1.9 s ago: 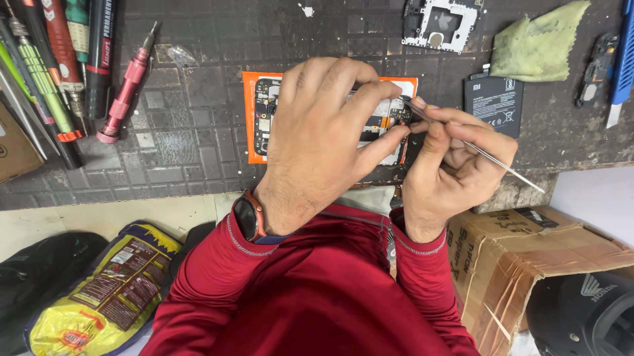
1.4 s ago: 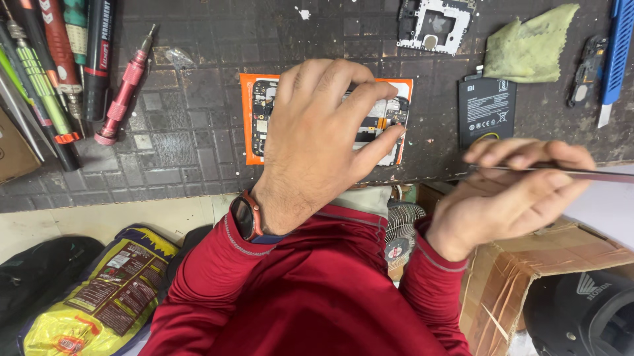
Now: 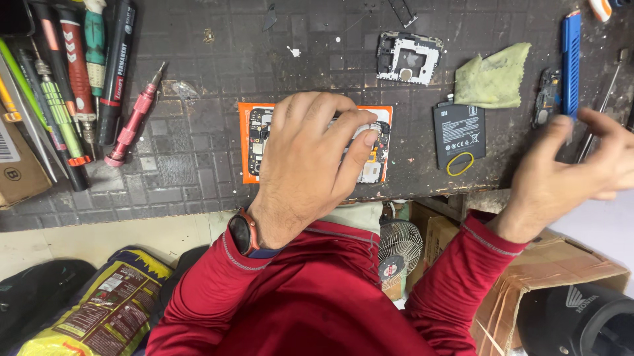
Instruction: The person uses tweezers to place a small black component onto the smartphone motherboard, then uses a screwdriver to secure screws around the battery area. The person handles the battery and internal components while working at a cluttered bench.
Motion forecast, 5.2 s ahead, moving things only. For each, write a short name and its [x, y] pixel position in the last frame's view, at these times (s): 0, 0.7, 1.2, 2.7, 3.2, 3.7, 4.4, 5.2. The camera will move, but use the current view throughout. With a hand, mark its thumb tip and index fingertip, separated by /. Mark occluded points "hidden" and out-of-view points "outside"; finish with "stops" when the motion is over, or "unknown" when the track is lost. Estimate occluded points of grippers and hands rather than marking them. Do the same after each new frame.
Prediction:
black speaker module: [546, 97] [517, 129] [364, 198] [356, 163] [361, 167] [374, 174] [335, 174] [375, 203]
white and orange toothbrush: [601, 8] [601, 8] [601, 8] hidden [431, 213] [405, 235] [377, 240] [391, 250]
left hand: [373, 136]/[368, 120] [381, 163]/[380, 140] [366, 238]/[374, 204] [342, 202]/[346, 161] [340, 203]/[348, 161] [346, 211]/[345, 180] [320, 209]/[322, 192] [363, 237]/[361, 212]
right hand: [555, 134]/[580, 125] [506, 158]/[527, 163] [382, 214]/[388, 210] unknown

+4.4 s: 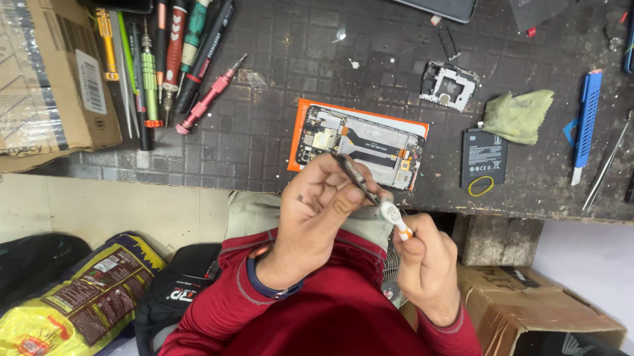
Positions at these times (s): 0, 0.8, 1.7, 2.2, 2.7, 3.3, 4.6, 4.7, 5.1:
black speaker module: [356, 179] [395, 213] [409, 196] [419, 184] [409, 165] stops
white and orange toothbrush: [404, 232] [413, 250] [587, 112] stops
left hand: [354, 192]/[357, 178] [387, 231]/[388, 206] [398, 219]/[397, 192] [395, 217]/[395, 185] [364, 197]/[358, 182] [355, 193]/[347, 184] [328, 155]/[313, 132] [325, 151]/[309, 130] [324, 149]/[305, 118]
right hand: [409, 238]/[400, 233] [414, 259]/[402, 255] [410, 246]/[478, 179] [398, 211]/[439, 156] [386, 195]/[429, 135] [384, 199]/[422, 137] [398, 197]/[428, 134] [398, 190]/[428, 129] [395, 191]/[430, 144]

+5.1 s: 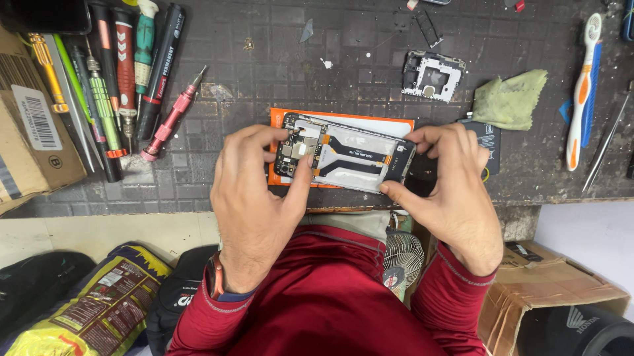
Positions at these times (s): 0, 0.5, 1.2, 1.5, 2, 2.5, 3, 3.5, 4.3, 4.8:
black speaker module: [399, 166] [447, 193] [423, 203] [411, 208] [390, 216] [389, 210] [398, 202] [397, 196] [393, 201] [394, 212]
opened smartphone: [345, 154] [371, 184] [377, 227] [373, 221] [380, 222] [386, 215] [394, 206] [393, 200] [392, 202] [393, 215]
left hand: [304, 159]/[278, 131] [317, 184]/[289, 155] [369, 217]/[363, 199] [369, 219]/[350, 195] [365, 225]/[347, 197] [365, 210]/[358, 185] [371, 200]/[365, 176] [362, 183]/[358, 173] [366, 191]/[358, 174] [388, 211]/[376, 194]
right hand: [385, 192]/[417, 140] [422, 206]/[452, 180] [375, 209]/[390, 194] [367, 208]/[378, 194] [388, 218]/[400, 198] [397, 206]/[408, 192] [401, 199]/[414, 184] [400, 195]/[415, 178] [404, 212]/[413, 189] [402, 216]/[415, 202]

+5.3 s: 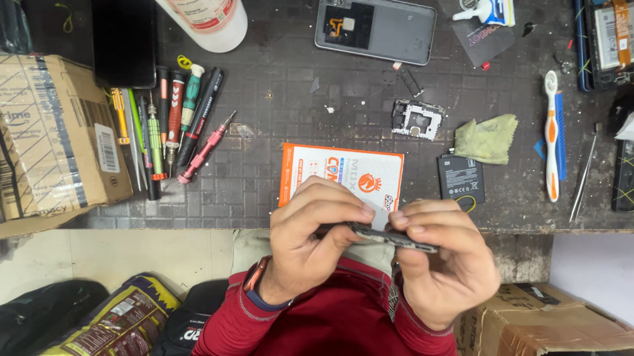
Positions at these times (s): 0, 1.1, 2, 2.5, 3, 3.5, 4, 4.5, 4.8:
black speaker module: [391, 238] [400, 219] [395, 207] [388, 184] stops
opened smartphone: [378, 236] [339, 203] [339, 196] [337, 185] [338, 185] [338, 180] stops
left hand: [370, 231]/[365, 208] [307, 231]/[297, 180] [307, 215]/[296, 190] [319, 219]/[282, 175] [312, 214]/[282, 177] [307, 206]/[278, 178] [309, 207]/[280, 179] [310, 208]/[283, 175] [308, 207]/[282, 173]
right hand: [395, 243]/[414, 224] [403, 212]/[381, 175] [394, 205]/[399, 171] [386, 200]/[402, 163] [385, 202]/[398, 168] [368, 207]/[399, 161] [371, 215]/[396, 155] stops

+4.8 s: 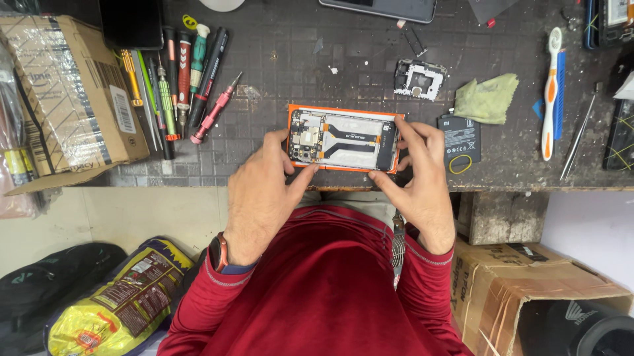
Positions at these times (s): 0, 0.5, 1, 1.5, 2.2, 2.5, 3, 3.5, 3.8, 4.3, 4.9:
white and orange toothbrush: [551, 93] [551, 93] [551, 93] [551, 93] [551, 93] [551, 93] [534, 94] stops
right hand: [374, 174]/[398, 117] [378, 175]/[399, 117] [378, 177]/[398, 121] [378, 177]/[397, 121] [376, 172]/[397, 120] [478, 146]/[511, 122] [532, 132]/[542, 127] stops

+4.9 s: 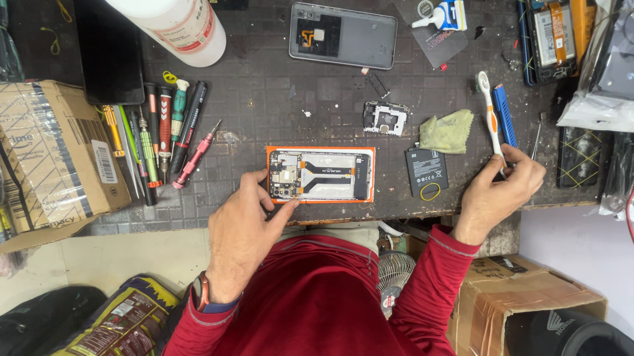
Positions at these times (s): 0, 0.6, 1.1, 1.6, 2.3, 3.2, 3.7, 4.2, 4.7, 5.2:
pink screwdriver: [197, 155] [197, 155] [197, 155] [197, 155] [197, 155] [197, 155] [210, 151] [208, 161] [320, 208] [442, 97]
black phone battery: [427, 170] [427, 170] [427, 170] [452, 155] [450, 152] [450, 152] [450, 152] [450, 152] [450, 152] hidden
yellow rubber band: [430, 191] [430, 191] [430, 191] [451, 176] [510, 186] [497, 184] stops
left hand: [293, 204]/[266, 175] [293, 204]/[266, 177] [294, 203]/[266, 176] [295, 204]/[267, 179] [295, 204]/[266, 178] [295, 201]/[270, 175] [210, 179]/[199, 165] [205, 182]/[197, 162] [318, 225]/[314, 210] [316, 218]/[305, 194]
right hand: [497, 160]/[504, 152] [517, 174]/[530, 167] [412, 180]/[431, 162] [441, 169]/[447, 157] [533, 189]/[542, 178] [519, 184]/[524, 174] [532, 183]/[552, 188] [503, 195]/[521, 207] [333, 205]/[327, 194] [429, 95]/[435, 85]

